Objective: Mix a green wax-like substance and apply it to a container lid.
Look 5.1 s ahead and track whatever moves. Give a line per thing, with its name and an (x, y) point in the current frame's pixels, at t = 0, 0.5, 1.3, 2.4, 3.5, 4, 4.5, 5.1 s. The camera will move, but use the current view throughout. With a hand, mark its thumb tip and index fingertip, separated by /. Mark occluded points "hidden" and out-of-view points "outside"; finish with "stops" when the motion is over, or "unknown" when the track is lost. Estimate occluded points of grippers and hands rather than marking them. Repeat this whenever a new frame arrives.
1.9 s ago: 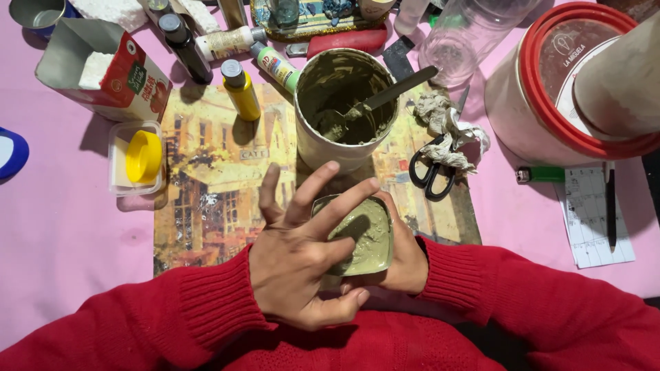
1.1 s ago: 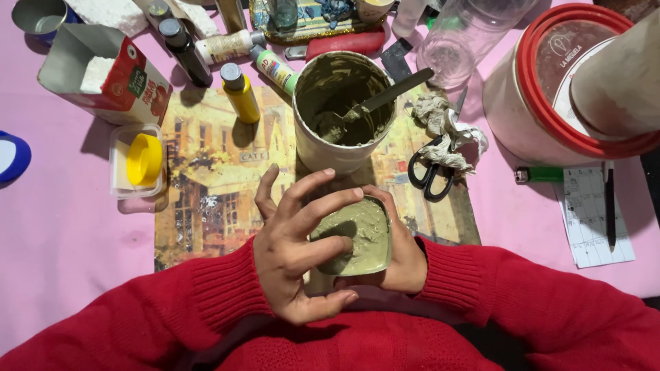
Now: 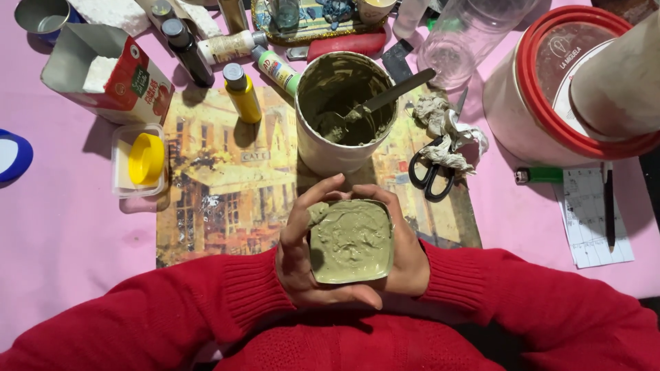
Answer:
left hand: (372, 311)/(308, 208) (374, 317)/(313, 213) (376, 294)/(310, 185) (317, 214)/(313, 104) (318, 250)/(325, 137) (244, 189)/(310, 137) (312, 210)/(347, 103) (252, 153)/(326, 117)
right hand: (352, 246)/(356, 184) (355, 242)/(359, 186) (347, 282)/(352, 198) (362, 300)/(384, 175) (456, 282)/(399, 152) (426, 244)/(408, 125) (426, 244)/(417, 126) (435, 245)/(416, 126)

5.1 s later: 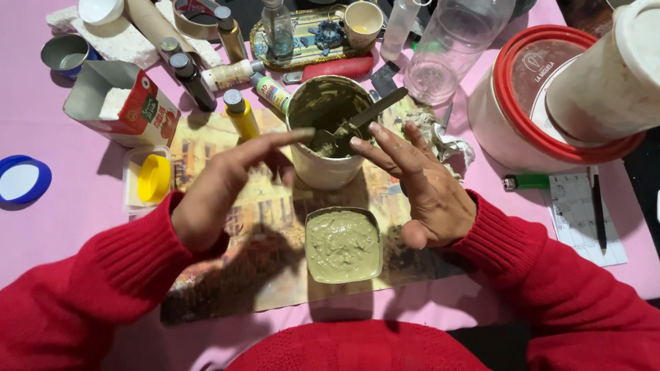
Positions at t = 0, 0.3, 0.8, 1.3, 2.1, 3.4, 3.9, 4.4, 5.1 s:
left hand: (231, 162)/(306, 130) (180, 107)/(306, 147) (197, 117)/(301, 121) (219, 195)/(273, 151) (312, 206)/(335, 143) (323, 217)/(338, 162) (303, 213)/(330, 126) (298, 198)/(294, 115) (282, 183)/(274, 107)
right hand: (409, 243)/(386, 133) (487, 204)/(407, 121) (458, 227)/(391, 131) (393, 245)/(374, 135) (443, 205)/(364, 98) (473, 156)/(364, 95) (458, 231)/(419, 112) (398, 216)/(387, 112) (377, 262)/(360, 155)

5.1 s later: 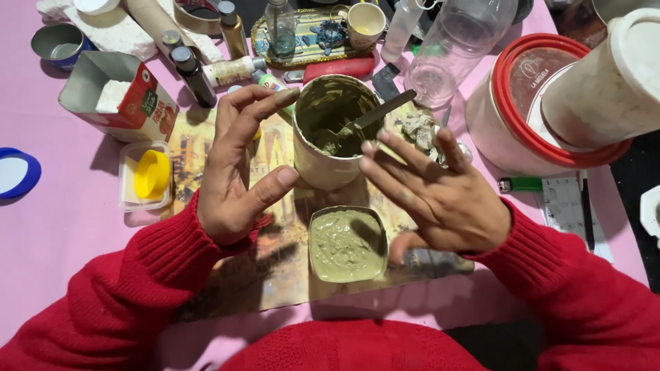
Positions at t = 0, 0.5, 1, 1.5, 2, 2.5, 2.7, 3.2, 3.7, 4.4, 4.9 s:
large crumpled stained tissue: (426, 134) (425, 137) (464, 155) (503, 215) (505, 274) (493, 288) (477, 227) (447, 165) stops
left hand: (293, 179)/(286, 103) (289, 256)/(343, 178) (297, 236)/(396, 237) (416, 182)/(521, 219) (433, 250)/(485, 226) (384, 210)/(496, 269) (373, 208)/(479, 245) (350, 317)/(296, 193) (303, 213)/(335, 205) (334, 245)/(323, 204) (359, 280)/(323, 201)
right hand: (384, 261)/(369, 153) (428, 156)/(431, 131) (478, 168)/(489, 160) (507, 251)/(517, 228) (508, 298)/(510, 267) (451, 301)/(466, 252) (467, 224)/(463, 220) (378, 294)/(372, 198) (353, 302)/(339, 214) (350, 289)/(350, 206) (352, 276)/(345, 210)

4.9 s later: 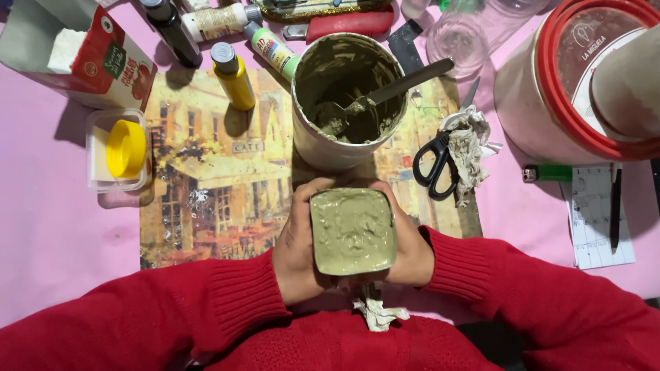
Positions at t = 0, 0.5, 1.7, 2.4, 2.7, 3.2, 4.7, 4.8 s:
left hand: (362, 265)/(330, 184) (306, 179)/(363, 203) (367, 295)/(325, 180) (304, 199)/(332, 179) (367, 278)/(327, 182) (368, 280)/(329, 185) (367, 280)/(328, 182) (366, 272)/(327, 187)
right hand: (356, 263)/(350, 191) (393, 289)/(395, 216) (386, 252)/(397, 162) (349, 280)/(355, 181) (343, 288)/(357, 185) (341, 288)/(352, 192) (342, 282)/(354, 199) (340, 276)/(354, 195)

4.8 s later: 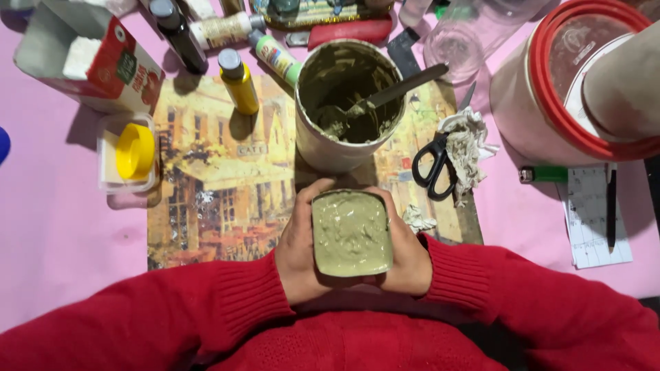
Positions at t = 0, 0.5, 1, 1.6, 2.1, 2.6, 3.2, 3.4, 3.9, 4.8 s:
metal spoon: (382, 98) (382, 98) (381, 71) (420, 75) (490, 158) (462, 234) (471, 242) (458, 253) (476, 244) (464, 235)
left hand: (368, 270)/(328, 186) (252, 196)/(274, 124) (267, 179)/(279, 125) (271, 186)/(285, 129) (266, 179)/(285, 125) stops
right hand: (341, 274)/(356, 194) (429, 100)/(431, 58) (394, 47)/(391, 53) (483, 21)/(458, 45) (631, 127)/(573, 145) (539, 249)/(504, 232) (534, 254)/(504, 235) (517, 265)/(488, 250) (540, 250)/(509, 229) (540, 239)/(503, 222)

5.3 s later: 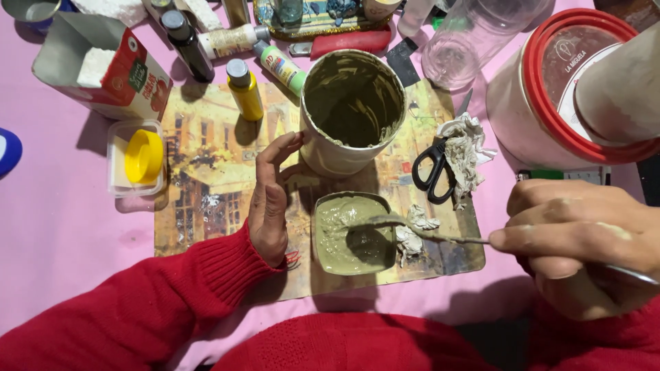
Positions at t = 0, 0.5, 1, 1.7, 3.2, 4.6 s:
metal spoon: (480, 241) (461, 252) (503, 69) (373, 85) (379, 109) (378, 93)
left hand: (269, 187)/(289, 134) (269, 185)/(289, 132) (267, 185)/(289, 133) (268, 185)/(288, 132) (269, 185)/(289, 132) (254, 165)/(275, 123)
right hand: (529, 247)/(502, 235) (522, 261)/(489, 248) (630, 19)/(565, 62) (374, 69)/(371, 76) (375, 107)/(367, 114) (436, 109)/(393, 119)

